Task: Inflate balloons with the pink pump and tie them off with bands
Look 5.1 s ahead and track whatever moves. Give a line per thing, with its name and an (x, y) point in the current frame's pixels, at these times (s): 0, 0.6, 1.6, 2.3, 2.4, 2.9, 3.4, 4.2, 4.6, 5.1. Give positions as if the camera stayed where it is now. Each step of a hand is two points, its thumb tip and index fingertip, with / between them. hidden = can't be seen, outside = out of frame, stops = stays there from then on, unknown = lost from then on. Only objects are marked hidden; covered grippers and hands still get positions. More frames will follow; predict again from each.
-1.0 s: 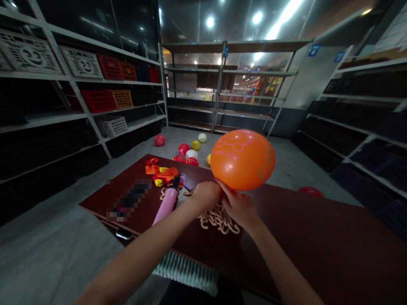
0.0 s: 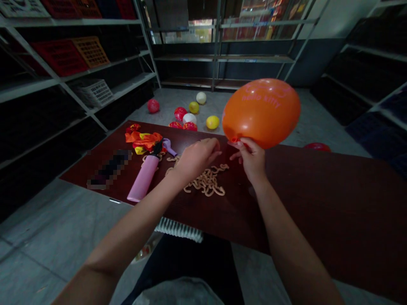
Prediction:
orange Hello Kitty balloon: (261, 113) (274, 118) (272, 115) (263, 113) (254, 116) (226, 117) (226, 110) (231, 70) (221, 109) (218, 105)
beige tie band: hidden (232, 155) (227, 154) (222, 126) (219, 120) (223, 131) (235, 121) (224, 73) (244, 87) (219, 95)
left hand: (219, 154)/(217, 150) (232, 150)/(230, 150) (225, 149)/(234, 142) (216, 131)/(223, 131) (217, 132)/(220, 126) (227, 150)/(235, 140) (233, 139)/(246, 132) (228, 89)/(234, 87) (239, 103)/(246, 100) (225, 76)/(229, 84)
right hand: (237, 141)/(234, 140) (245, 140)/(241, 138) (243, 142)/(239, 141) (232, 144)/(229, 144) (228, 145)/(225, 146) (221, 148)/(218, 149) (232, 136)/(229, 138) (264, 63)/(245, 75) (245, 83)/(244, 88) (214, 105)/(213, 109)

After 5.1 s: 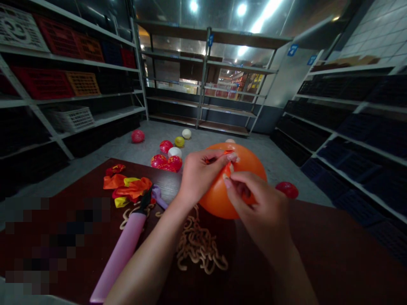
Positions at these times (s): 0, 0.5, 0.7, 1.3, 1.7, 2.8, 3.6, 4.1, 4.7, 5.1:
orange Hello Kitty balloon: (230, 179) (242, 148) (250, 139) (250, 159) (264, 155) (259, 154) (260, 148) (262, 148) (256, 146) (257, 144)
beige tie band: (230, 169) (235, 165) (240, 162) (251, 167) (256, 175) (242, 172) (239, 161) (258, 166) (250, 167) (244, 166)
left hand: (235, 154)/(237, 159) (233, 150)/(236, 152) (239, 150)/(242, 154) (231, 148)/(233, 158) (247, 168)/(248, 166) (248, 164)/(235, 167) (248, 158)/(240, 150) (255, 170)/(261, 164) (252, 167)/(248, 169) (244, 161)/(240, 167)
right hand: (228, 181)/(226, 183) (226, 183)/(223, 181) (222, 180)/(223, 172) (267, 171)/(274, 188) (262, 173)/(267, 194) (250, 176)/(241, 177) (235, 179)/(233, 182) (255, 168)/(253, 173) (254, 172)/(250, 170) (249, 172)/(243, 165)

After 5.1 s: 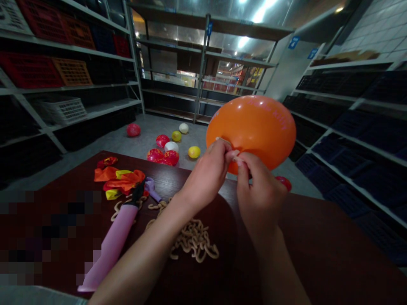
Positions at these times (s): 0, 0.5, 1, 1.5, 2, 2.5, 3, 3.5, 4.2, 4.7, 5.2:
orange Hello Kitty balloon: (251, 133) (257, 134) (253, 136) (256, 131) (271, 135) (254, 137) (256, 144) (244, 136) (230, 114) (170, 152) (170, 152)
pink hand pump: (113, 242) (113, 242) (113, 242) (113, 242) (113, 242) (113, 242) (113, 242) (113, 242) (113, 242) (113, 242) (77, 278)
beige tie band: (236, 157) (236, 159) (235, 149) (220, 152) (230, 149) (206, 158) (217, 163) (203, 161) hidden hidden hidden
left hand: (237, 150)/(233, 157) (235, 147)/(233, 152) (241, 161)/(237, 157) (220, 139)/(214, 144) (234, 147)/(228, 143) (200, 139)/(191, 128) (227, 145)/(218, 142) (198, 140)/(190, 133) (218, 150)/(219, 141) (203, 169)/(203, 162) (128, 223)/(122, 208)
right hand: (241, 162)/(235, 156) (237, 159)/(232, 158) (240, 162)/(235, 160) (222, 172)/(217, 172) (236, 167)/(230, 164) (218, 176)/(209, 174) (227, 170)/(220, 167) (216, 174)/(207, 173) (245, 172)/(238, 178) (231, 185)/(230, 189) (178, 207)/(181, 208)

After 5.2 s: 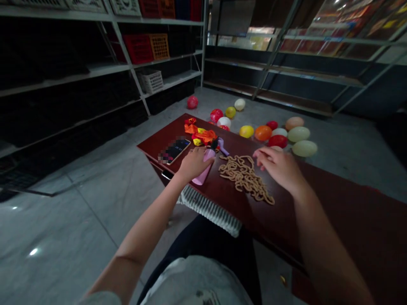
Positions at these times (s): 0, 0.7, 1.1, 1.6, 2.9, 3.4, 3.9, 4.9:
pink hand pump: (204, 166) (222, 161) (251, 165) (254, 164) (271, 178) stops
plain orange balloon: hidden hidden hidden (197, 131) (236, 127) (241, 130) (243, 129) (248, 136)
left hand: (214, 157)/(207, 149) (226, 164)/(227, 151) (206, 140)/(208, 132) (197, 127)/(198, 134) (238, 130)/(239, 128) (245, 132)/(245, 131) (250, 132)/(250, 131) (252, 133)/(260, 137)
right hand: (256, 154)/(253, 158) (226, 153)/(226, 155) (253, 156)/(245, 155) (254, 155)/(244, 155) (261, 169)/(249, 172) (265, 166)/(250, 170) stops

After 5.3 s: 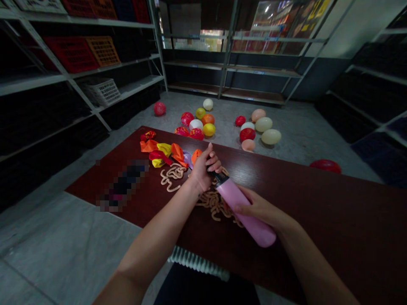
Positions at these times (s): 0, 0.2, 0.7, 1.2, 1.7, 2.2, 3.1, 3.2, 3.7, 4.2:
pink hand pump: (242, 208) (242, 206) (242, 184) (244, 180) (233, 184) (226, 180) (250, 180) (248, 181) (234, 185) (234, 178)
plain orange balloon: (196, 156) (190, 153) (149, 149) (151, 145) (185, 153) (171, 152) (153, 146) (158, 148) (185, 151) (160, 149)
left hand: (211, 141)/(211, 156) (205, 142)/(210, 146) (174, 135)/(174, 135) (171, 136)/(183, 138) (199, 148)/(203, 166) (180, 143)/(192, 160) (170, 136)/(176, 156) (172, 135)/(178, 157) (201, 146)/(203, 166) (179, 139)/(187, 158)
right hand: (229, 207)/(221, 189) (230, 210)/(223, 185) (245, 194)/(244, 176) (247, 187)/(250, 175) (237, 193)/(242, 186) (229, 187)/(234, 172) (252, 185)/(257, 175) (251, 185)/(257, 177) (236, 192)/(243, 186) (236, 182)/(241, 173)

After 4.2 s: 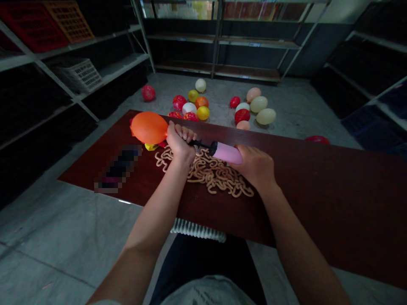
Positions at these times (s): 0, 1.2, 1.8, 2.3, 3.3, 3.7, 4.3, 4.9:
pink hand pump: (228, 153) (236, 160) (245, 211) (274, 208) (242, 184) (249, 177) (263, 171) (236, 174)
plain orange balloon: (149, 128) (158, 121) hidden hidden (163, 118) (64, 59) (207, 91) (138, 146)
left hand: (169, 117)/(179, 136) (191, 107)/(203, 138) (42, 86)/(116, 152) unknown
right hand: (230, 158)/(235, 150) (230, 165)/(240, 157) (232, 195)/(245, 183) (246, 186)/(259, 181) (234, 187)/(248, 181) (238, 176)/(249, 167) (249, 170)/(259, 167) (232, 178)/(244, 172)

